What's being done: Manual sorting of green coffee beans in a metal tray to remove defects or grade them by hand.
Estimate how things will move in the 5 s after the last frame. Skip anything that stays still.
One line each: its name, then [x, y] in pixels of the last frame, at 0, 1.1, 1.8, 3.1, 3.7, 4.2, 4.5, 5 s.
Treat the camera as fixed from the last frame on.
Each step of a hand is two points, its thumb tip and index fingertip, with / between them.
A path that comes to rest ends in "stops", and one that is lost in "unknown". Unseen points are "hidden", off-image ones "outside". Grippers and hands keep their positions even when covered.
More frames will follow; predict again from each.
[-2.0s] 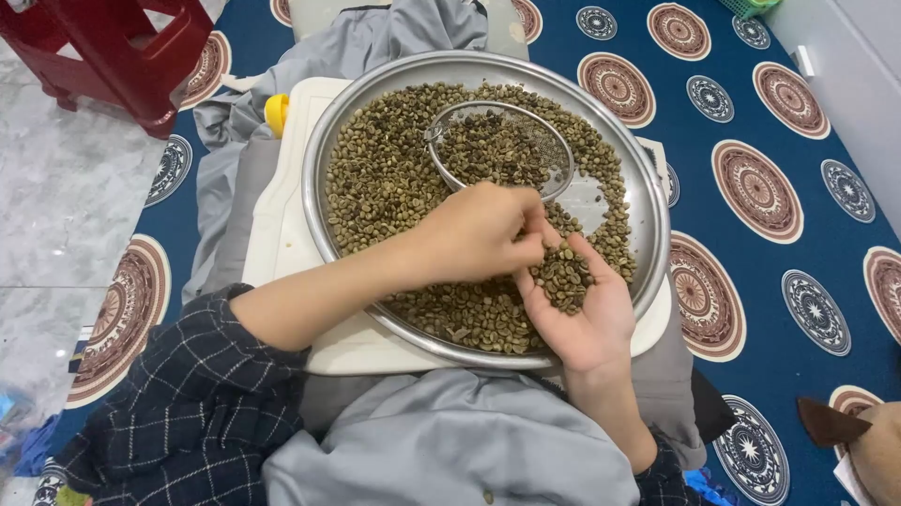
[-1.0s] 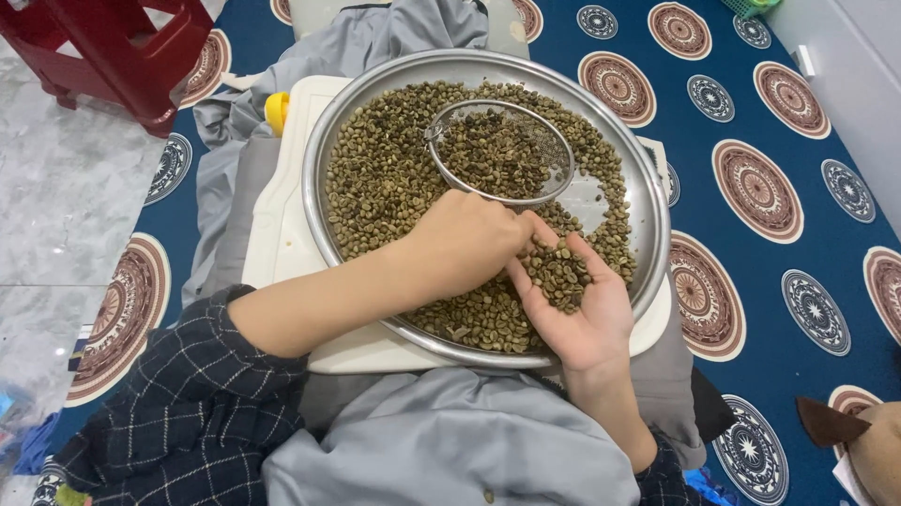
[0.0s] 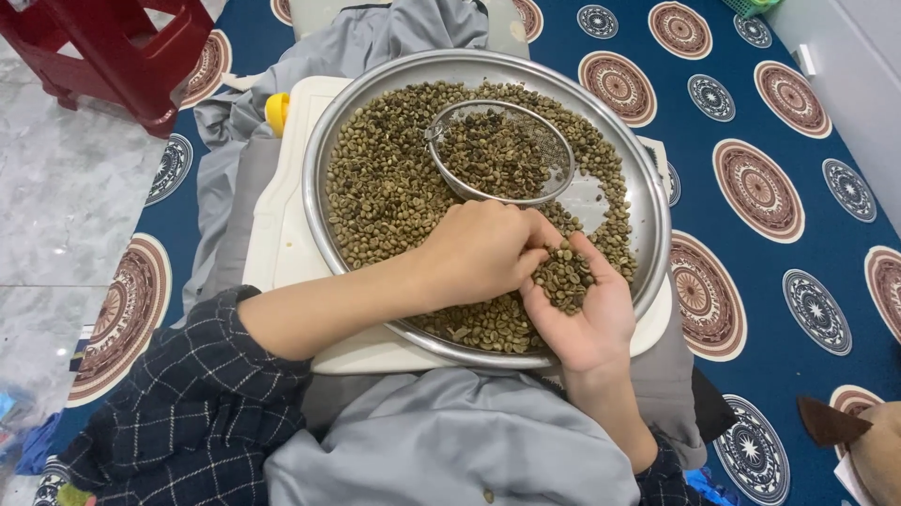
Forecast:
left hand: [539, 259]/[536, 251] [542, 263]/[545, 239] [520, 240]/[542, 232] [524, 267]/[534, 254] [517, 249]/[530, 245] [525, 225]/[519, 214] [513, 243]/[514, 227] [521, 224]/[512, 223]
right hand: [584, 240]/[556, 227] [583, 234]/[561, 232] [577, 238]/[539, 220] [576, 235]/[547, 223] [575, 243]/[539, 227] [573, 239]/[541, 225] [570, 236]/[547, 234] [573, 235]/[537, 220]

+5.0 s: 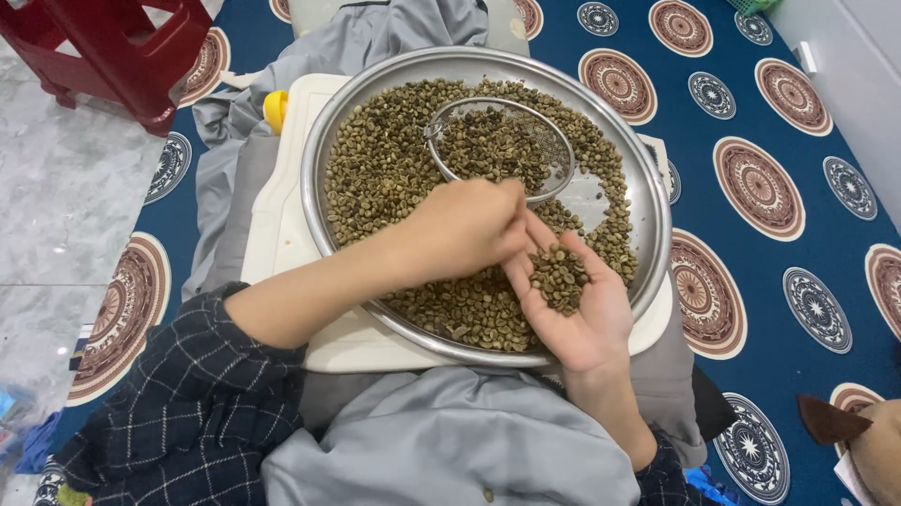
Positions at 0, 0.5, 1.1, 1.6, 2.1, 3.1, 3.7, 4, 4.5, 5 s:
left hand: [521, 223]/[512, 222] [508, 145]/[527, 142] [543, 248]/[546, 240] [534, 240]/[547, 241] [501, 175]/[538, 177] [534, 256]/[551, 243] [529, 264]/[543, 246] [524, 273]/[538, 250] [537, 269]/[545, 257] [536, 248]/[540, 243]
right hand: [573, 234]/[537, 219] [576, 236]/[529, 203] [588, 237]/[562, 225] [589, 239]/[557, 229] [584, 228]/[539, 202] [589, 224]/[557, 216] [584, 218]/[543, 199] [582, 230]/[555, 227] [584, 229]/[566, 233] [586, 240]/[552, 220]

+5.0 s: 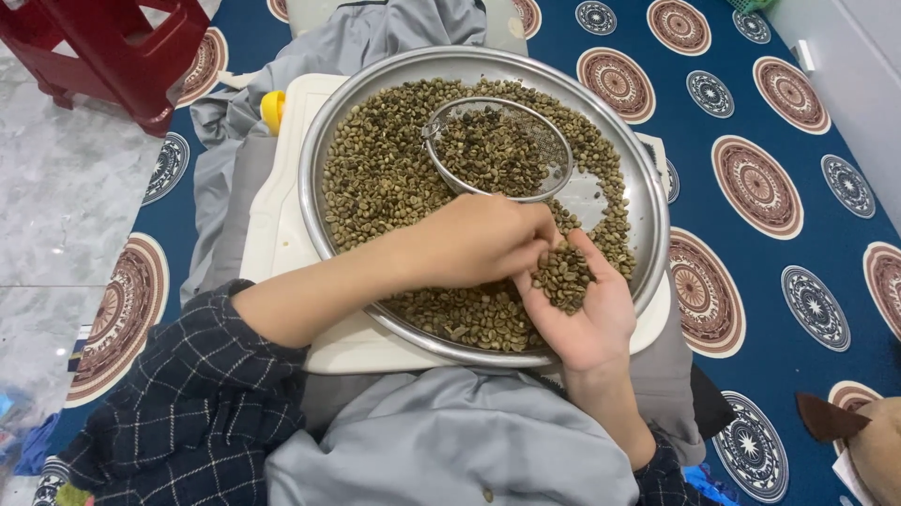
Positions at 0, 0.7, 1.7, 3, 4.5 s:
left hand: [535, 248]/[539, 244] [541, 225]/[545, 244] [544, 246]/[536, 238] [550, 213]/[551, 224] [513, 275]/[509, 261]
right hand: [585, 240]/[552, 221] [581, 241]/[542, 218] [586, 238]/[552, 222] [578, 226]/[538, 204] [574, 233]/[528, 207]

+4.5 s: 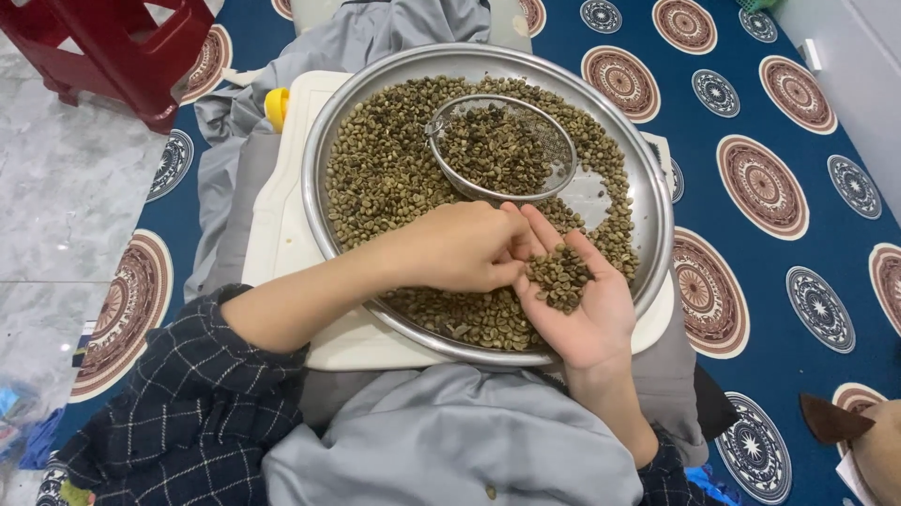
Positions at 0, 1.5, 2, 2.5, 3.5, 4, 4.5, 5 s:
left hand: [516, 274]/[512, 260] [529, 215]/[531, 234] [528, 254]/[542, 239] [525, 256]/[529, 237] [525, 261]/[537, 260] [538, 243]/[553, 248] [527, 280]/[527, 277] [529, 274]/[526, 265]
right hand: [577, 232]/[531, 206] [581, 231]/[545, 204] [585, 217]/[553, 209] [579, 213]/[540, 209] [582, 231]/[540, 203] [581, 237]/[548, 224] [578, 231]/[537, 201] [582, 231]/[537, 202]

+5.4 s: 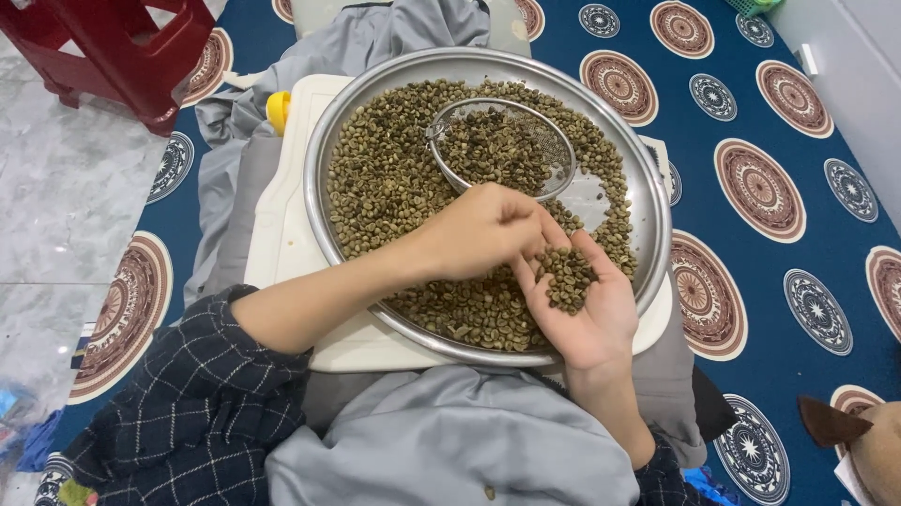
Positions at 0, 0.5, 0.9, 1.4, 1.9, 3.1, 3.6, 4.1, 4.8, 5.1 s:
left hand: [529, 247]/[544, 273] [529, 288]/[527, 284] [535, 232]/[556, 243] [535, 266]/[535, 254] [550, 203]/[560, 217] [537, 276]/[541, 261] [538, 265]/[541, 244] [535, 237]/[549, 226] [535, 249]/[550, 241] [484, 194]/[490, 178]
right hand: [582, 248]/[551, 231] [581, 234]/[536, 203] [586, 252]/[559, 232] [578, 228]/[536, 199] [582, 229]/[541, 204] [585, 227]/[536, 194] [589, 228]/[542, 197] [583, 243]/[545, 217] [579, 236]/[560, 234] [577, 228]/[531, 197]

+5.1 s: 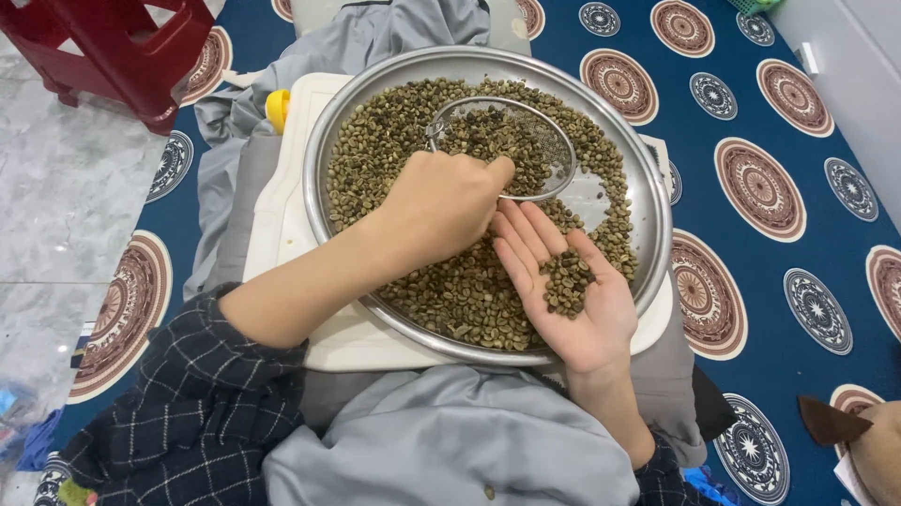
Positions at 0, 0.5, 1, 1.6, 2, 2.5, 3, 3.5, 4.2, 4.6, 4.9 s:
left hand: [484, 194]/[490, 178] [539, 271]/[542, 255] [547, 239]/[547, 234] [548, 171]/[534, 226] [535, 229]/[567, 246] [539, 221]/[539, 200] [528, 190]/[531, 189] [536, 266]/[533, 255] [540, 253]/[551, 251] [545, 230]/[542, 233] [481, 164]/[491, 157]
right hand: [578, 228]/[531, 197] [576, 232]/[527, 204] [575, 246]/[550, 231] [577, 241]/[540, 218] [579, 250]/[559, 238] [577, 234]/[548, 218] [581, 235]/[536, 201] [588, 244]/[573, 232] [587, 249]/[563, 215] [588, 241]/[559, 220] [581, 229]/[536, 197]

